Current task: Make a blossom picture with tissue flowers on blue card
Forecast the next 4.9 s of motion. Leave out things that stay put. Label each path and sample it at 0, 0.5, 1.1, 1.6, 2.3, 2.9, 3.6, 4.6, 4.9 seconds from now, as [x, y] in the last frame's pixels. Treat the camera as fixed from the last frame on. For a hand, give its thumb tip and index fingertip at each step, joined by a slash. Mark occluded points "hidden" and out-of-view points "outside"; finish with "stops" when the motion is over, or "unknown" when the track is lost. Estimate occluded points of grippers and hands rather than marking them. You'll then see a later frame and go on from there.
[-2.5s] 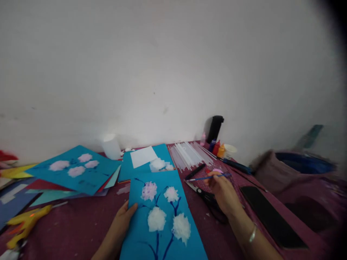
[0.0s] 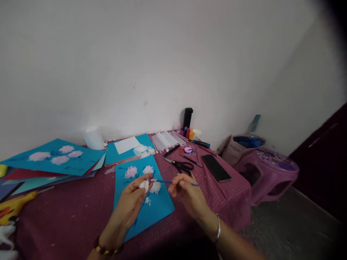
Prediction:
blue paintbrush: [172, 183] [171, 193] [153, 218] [146, 222] [144, 229] [143, 225] [144, 235] [145, 239] [145, 240]
crumpled white tissue wad: [144, 186] [149, 196] [127, 203] [134, 208] [91, 204] [132, 211] [132, 215] [134, 215] [137, 213]
left hand: [148, 187]/[147, 176] [151, 200]/[149, 182] [133, 198]/[132, 188] [140, 208]/[144, 204] [99, 202]/[105, 206] [130, 210]/[139, 207] [137, 214]/[139, 219] [136, 216]/[137, 229] [136, 214]/[137, 228]
right hand: [178, 181]/[174, 185] [176, 192]/[172, 196] [162, 221]/[152, 217] [147, 223]/[146, 237] [146, 234]/[142, 250] [141, 228]/[140, 239] [142, 238]/[141, 254] [144, 242]/[137, 256] [147, 243]/[141, 254]

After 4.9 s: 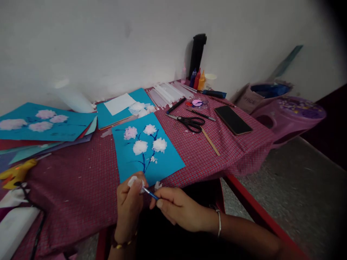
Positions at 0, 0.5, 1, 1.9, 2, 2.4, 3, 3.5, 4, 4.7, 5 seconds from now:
blue paintbrush: [155, 197] [159, 192] [157, 192] [154, 192] [155, 192] [153, 198] [158, 190] [157, 191] [157, 191] [158, 188] [160, 196]
crumpled white tissue wad: [136, 183] [118, 173] [131, 176] [136, 180] [138, 180] [134, 184] [136, 179] [136, 178] [139, 176] [142, 175] [139, 187]
left hand: [140, 176]/[145, 187] [124, 174]/[131, 176] [130, 176]/[144, 174] [133, 178]/[146, 173] [134, 179]/[146, 174] [138, 180]/[143, 184] [141, 180]/[138, 174] [137, 180]/[140, 171] [138, 177]/[143, 168] [144, 178]/[146, 170] [147, 192]/[146, 184]
right hand: [157, 200]/[152, 209] [159, 197]/[152, 207] [157, 197]/[151, 204] [156, 197]/[150, 204] [156, 197]/[149, 205] [154, 203]/[152, 216] [158, 195]/[152, 201] [159, 196]/[151, 204] [159, 196]/[150, 205] [161, 195]/[156, 199] [164, 202]/[160, 208]

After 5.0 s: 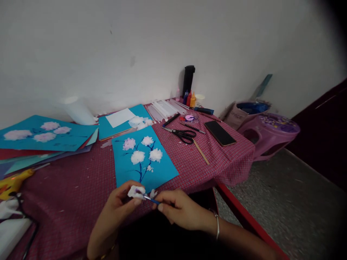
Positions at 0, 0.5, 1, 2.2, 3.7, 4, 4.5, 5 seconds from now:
blue paintbrush: [155, 201] [160, 203] [161, 198] [164, 194] [161, 196] [162, 196] [165, 191] [167, 185]
crumpled white tissue wad: [137, 192] [140, 199] [140, 191] hidden [138, 193] [140, 194] [147, 187] [116, 183]
right hand: [159, 207]/[155, 214] [164, 207]/[156, 214] [166, 202]/[158, 206] [167, 197]/[163, 205] [166, 199]/[162, 204] [167, 201]/[162, 205] [170, 196]/[165, 202] [170, 190]/[165, 194]

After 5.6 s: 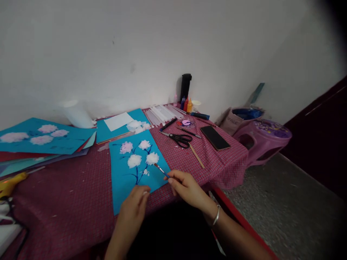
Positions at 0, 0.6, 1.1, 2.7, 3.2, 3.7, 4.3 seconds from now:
blue paintbrush: [167, 176] [165, 157] [160, 131] [203, 105] [193, 112] [203, 115] [147, 126]
blue card with tissue blossoms and painted stems: [139, 164] [139, 164] [139, 164] [139, 164] [139, 164] [150, 169] [149, 168]
left hand: [144, 189]/[149, 189] [149, 171]/[146, 174] [112, 134]/[107, 133] unknown
right hand: [168, 179]/[164, 182] [165, 159]/[163, 164] [160, 133]/[156, 131] [201, 103]/[198, 106] [191, 113]/[190, 114] [199, 110]/[197, 111] [145, 121]/[145, 127]

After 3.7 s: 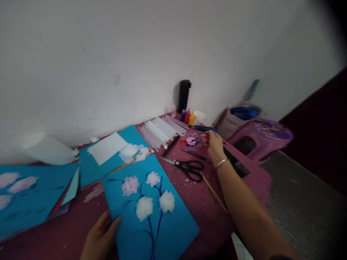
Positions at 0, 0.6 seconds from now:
blue paintbrush: [204, 135] [141, 178]
left hand: [118, 217]/[116, 218] [108, 224]/[103, 239]
right hand: [198, 130]/[196, 130] [138, 174]/[139, 177]

